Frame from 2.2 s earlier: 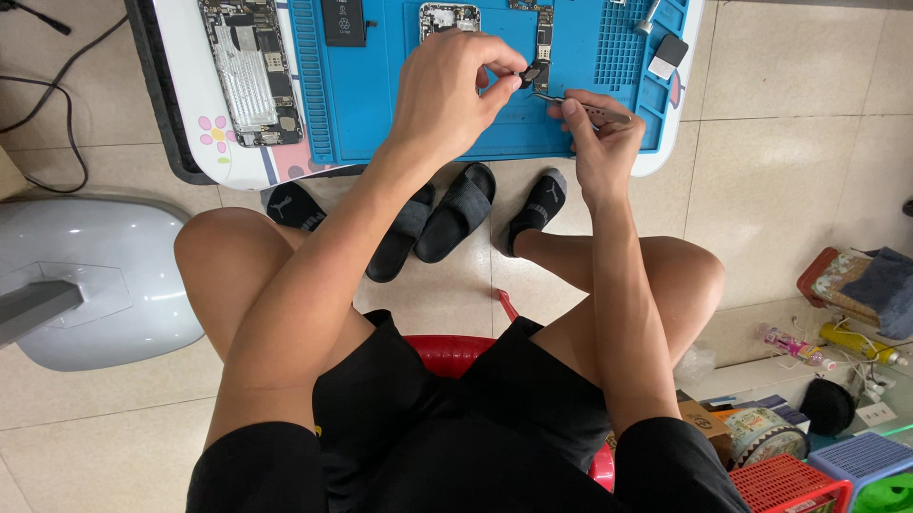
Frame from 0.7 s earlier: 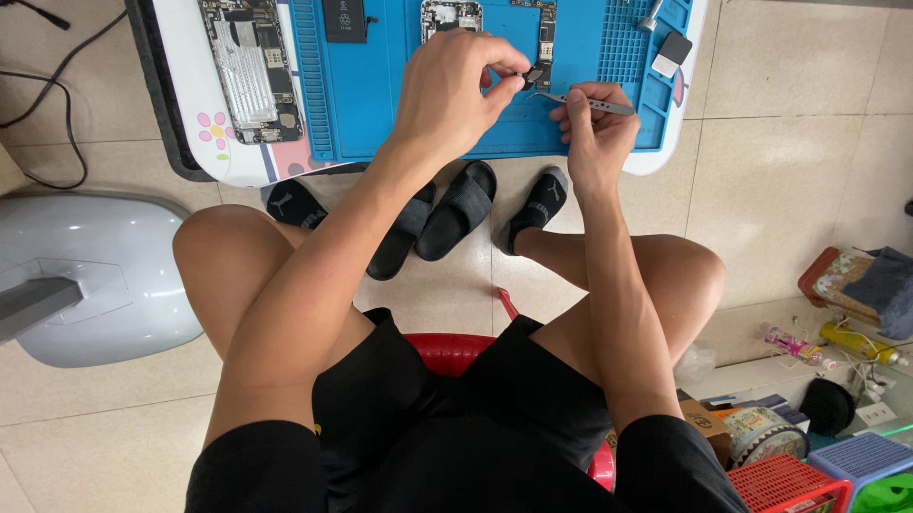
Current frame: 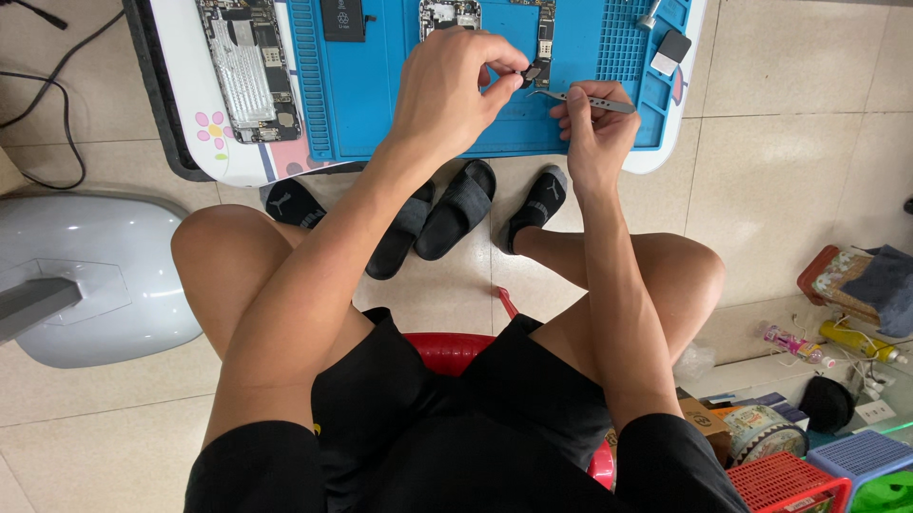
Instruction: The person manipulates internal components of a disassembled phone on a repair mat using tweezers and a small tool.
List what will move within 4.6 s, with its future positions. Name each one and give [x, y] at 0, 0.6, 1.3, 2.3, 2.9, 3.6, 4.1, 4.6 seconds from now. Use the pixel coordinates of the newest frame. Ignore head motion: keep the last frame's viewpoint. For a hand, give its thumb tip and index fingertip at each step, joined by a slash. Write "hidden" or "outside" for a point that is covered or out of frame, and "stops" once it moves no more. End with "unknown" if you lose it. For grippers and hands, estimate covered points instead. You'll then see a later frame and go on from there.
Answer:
curved metal tweezers: [585, 100] [584, 99] [587, 108] [585, 97] [567, 79] [554, 82] [562, 87] [564, 87]
right hand: [576, 87]/[570, 92] [573, 88]/[569, 93] [574, 94]/[571, 91] [560, 98]/[557, 100] [543, 89]/[555, 104] [531, 89]/[545, 98] [535, 94]/[551, 111] [539, 92]/[548, 103]

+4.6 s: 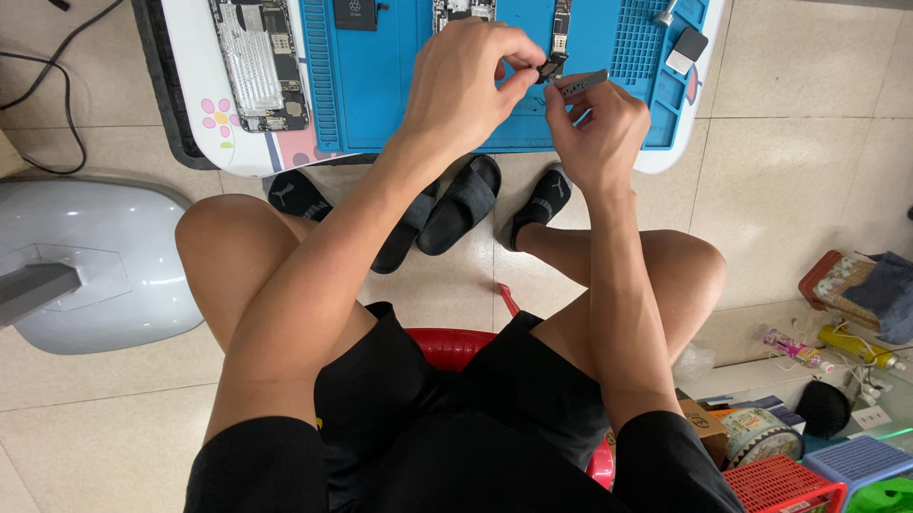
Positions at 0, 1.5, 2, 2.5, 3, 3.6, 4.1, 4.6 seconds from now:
curved metal tweezers: [578, 84] [597, 92] [595, 95] [639, 86] [637, 85] [631, 86] [638, 85] [617, 94]
small black phone component with flex cable: [548, 68] [546, 69] [547, 71] [553, 70] [561, 76] [558, 81] [567, 92] [552, 98]
left hand: [533, 70]/[542, 64] [534, 69]/[541, 61] [534, 72]/[542, 64] [534, 74]/[542, 66] [543, 78]/[549, 71] [543, 83]/[548, 78] [519, 69]/[527, 51] [522, 73]/[530, 54]
right hand: [552, 89]/[561, 100] [567, 87]/[561, 105] [566, 89]/[561, 99] [615, 74]/[605, 78] [615, 76]/[607, 76] [607, 79]/[602, 77] [610, 76]/[606, 83] [593, 86]/[589, 90]

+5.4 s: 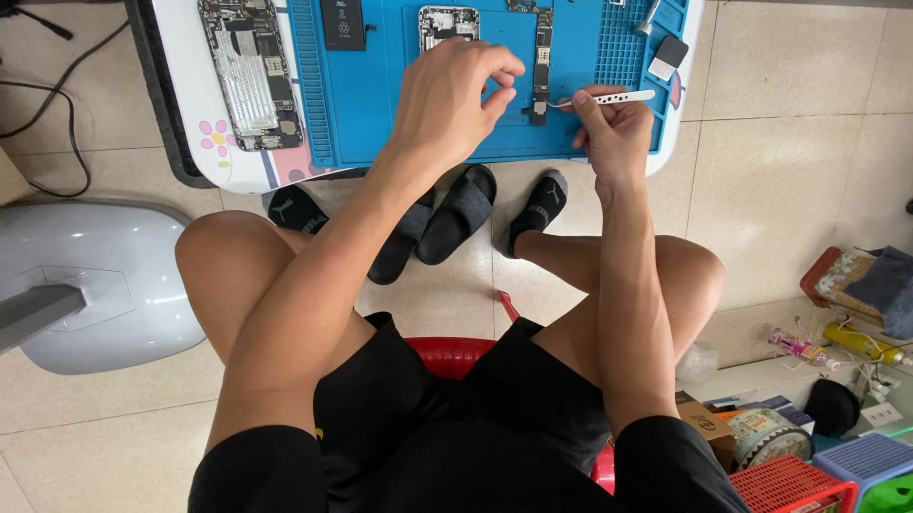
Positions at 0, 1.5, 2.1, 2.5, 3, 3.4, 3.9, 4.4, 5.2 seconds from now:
curved metal tweezers: [602, 98] [599, 100] [560, 103] [559, 108] [559, 109] [559, 109] [558, 108] [565, 110] [572, 113]
right hand: [576, 92]/[573, 97] [569, 92]/[573, 95] [530, 101]/[531, 101] [528, 103]/[527, 106] [528, 105]/[525, 109] [531, 104]/[527, 110] [529, 104]/[525, 110] [538, 105]/[534, 111] [546, 106]/[541, 115]

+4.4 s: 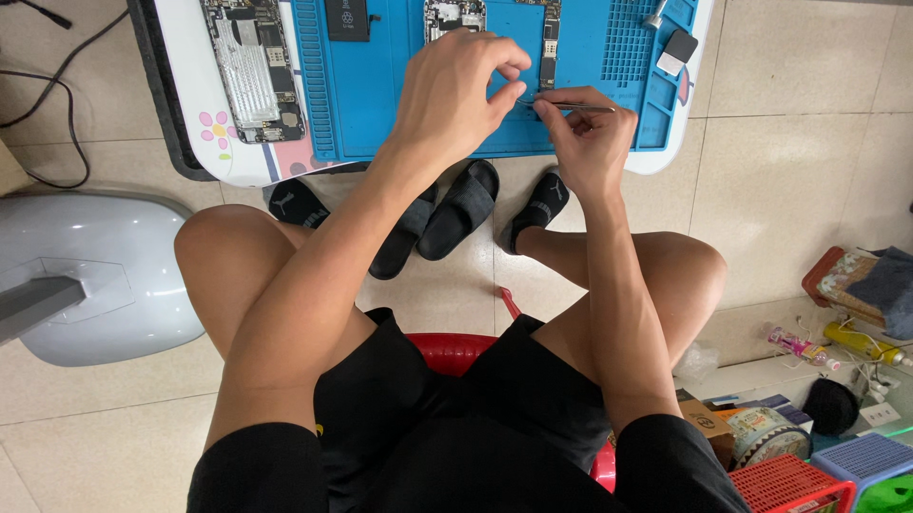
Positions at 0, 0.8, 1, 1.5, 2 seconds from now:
curved metal tweezers: [569, 107] [577, 110] [577, 109] [611, 98] [626, 80]
right hand: [542, 101]/[538, 108] [550, 103]/[545, 111] [548, 102]/[545, 110] [580, 87]/[584, 80] [618, 78]/[624, 58]

